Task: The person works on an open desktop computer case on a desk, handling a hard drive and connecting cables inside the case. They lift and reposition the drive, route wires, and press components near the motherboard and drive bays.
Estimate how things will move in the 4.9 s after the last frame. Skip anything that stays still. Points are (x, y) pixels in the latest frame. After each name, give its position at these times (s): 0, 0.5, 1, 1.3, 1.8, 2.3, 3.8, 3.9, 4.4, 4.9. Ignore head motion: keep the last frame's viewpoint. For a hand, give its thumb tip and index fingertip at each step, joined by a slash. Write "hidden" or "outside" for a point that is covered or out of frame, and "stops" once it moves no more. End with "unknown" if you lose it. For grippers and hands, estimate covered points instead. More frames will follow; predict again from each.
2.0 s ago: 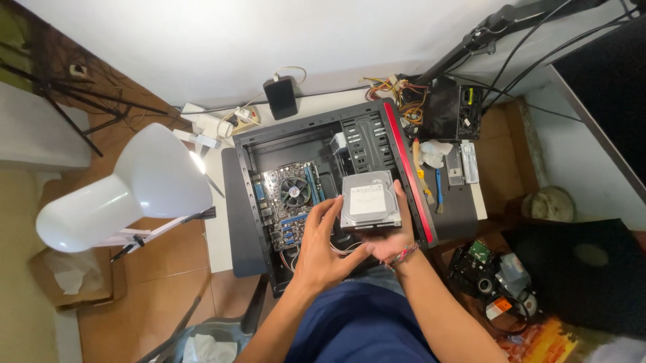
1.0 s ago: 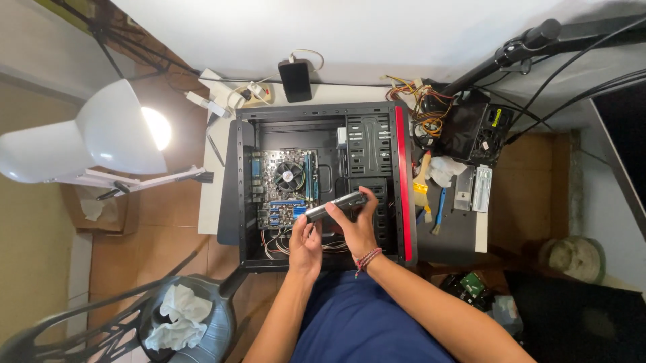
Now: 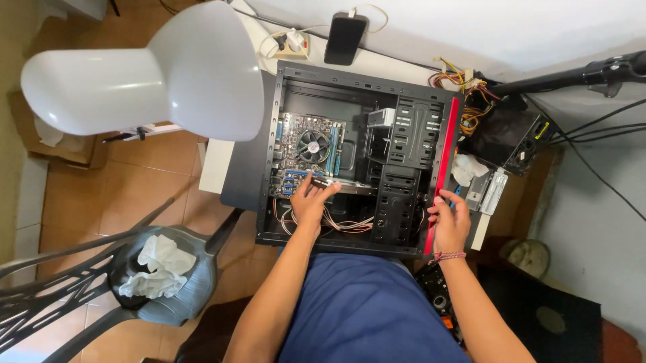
left hand: (337, 186)/(312, 173) (338, 187)/(318, 177) (338, 187)/(319, 176) (337, 186)/(323, 177) (333, 189)/(323, 180) (332, 190)/(323, 181) (332, 194)/(328, 190) (331, 193)/(325, 186) stops
right hand: (438, 199)/(441, 193) (438, 196)/(440, 192) (438, 196)/(438, 192) (437, 196)/(437, 191) (437, 199)/(438, 194) (436, 199)/(437, 194) (357, 209)/(356, 200) stops

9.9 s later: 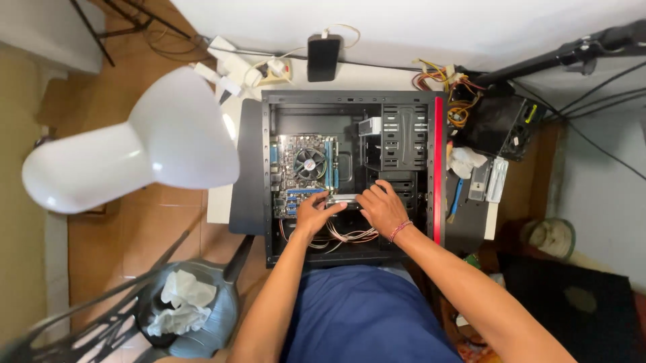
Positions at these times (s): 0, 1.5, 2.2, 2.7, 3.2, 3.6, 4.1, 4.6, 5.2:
silver hard drive: (350, 199) (338, 202) (340, 197) (346, 194) (355, 192) (359, 192) (361, 191) (360, 196) (361, 197)
left hand: (343, 206)/(326, 194) (325, 211)/(311, 199) (330, 200)/(319, 193) (337, 197)/(329, 190) (344, 199)/(337, 190) (351, 201)/(345, 191) (356, 205)/(349, 190) (359, 203)/(351, 193) (362, 205)/(354, 195)
right hand: (363, 212)/(357, 198) (338, 202)/(333, 208) (348, 193)/(341, 211) (359, 187)/(347, 197) (345, 193)/(348, 196) (349, 194)/(349, 197) (340, 196)/(345, 195) (345, 219)/(345, 214) (339, 225)/(336, 222)

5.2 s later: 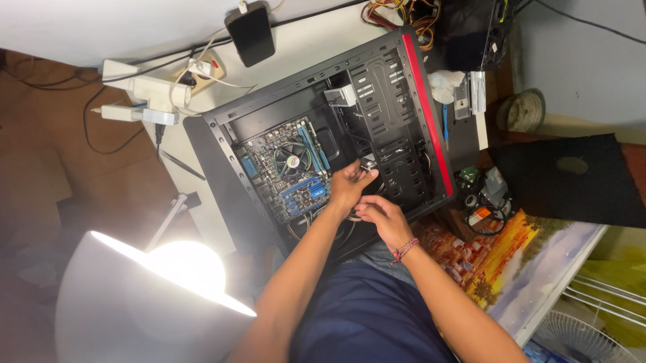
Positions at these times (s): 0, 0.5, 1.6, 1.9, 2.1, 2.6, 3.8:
left hand: (375, 172)/(358, 161) (377, 174)/(359, 160) (371, 170)/(349, 159) (374, 170)/(351, 157) (366, 173)/(346, 158) (363, 175)/(343, 160) (357, 174)/(339, 158)
right hand: (364, 206)/(358, 202) (361, 207)/(356, 203) (383, 195)/(406, 168) stops

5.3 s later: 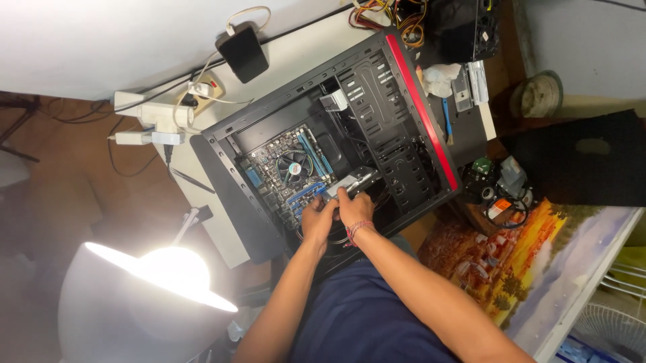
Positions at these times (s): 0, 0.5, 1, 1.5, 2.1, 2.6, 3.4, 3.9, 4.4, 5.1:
silver hard drive: (354, 184) (357, 193) (356, 194) (354, 193) (355, 196) (356, 196) (361, 192) stops
left hand: (336, 201)/(335, 200) (344, 206)/(341, 205) (346, 207)/(337, 201) (346, 200)/(340, 203) (349, 205)/(345, 207) (350, 204)/(346, 206) (357, 202)/(350, 203) (356, 203)/(340, 199) (358, 202)/(343, 201) (354, 205)/(337, 202)
right hand: (340, 188)/(345, 200) (348, 193)/(347, 204) (352, 192)/(352, 204) (353, 187)/(348, 210) (355, 192)/(350, 210) (357, 191)/(354, 209) (366, 186)/(364, 200) (367, 186)/(369, 201) (366, 186)/(366, 204) (359, 192)/(365, 207)

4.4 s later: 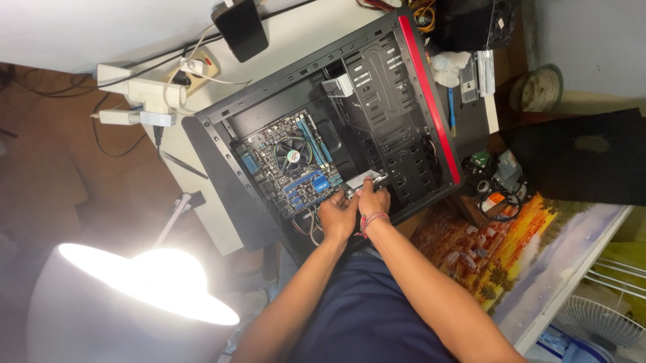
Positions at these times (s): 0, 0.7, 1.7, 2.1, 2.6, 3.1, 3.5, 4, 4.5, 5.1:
left hand: (360, 193)/(344, 190) (355, 196)/(337, 192) (353, 196)/(334, 194) (352, 196)/(335, 195) (352, 195)/(335, 193) (355, 197)/(336, 176) (358, 197)/(359, 177) (354, 205)/(357, 179) (345, 206)/(350, 182) (350, 202)/(353, 177)
right hand: (368, 176)/(366, 194) (360, 182)/(365, 197) (357, 181)/(356, 198) (356, 181)/(357, 198) (355, 182)/(357, 200) (353, 180)/(358, 196) (369, 174)/(362, 187) (370, 175)/(367, 191) (362, 177)/(360, 193) (369, 172)/(366, 190)

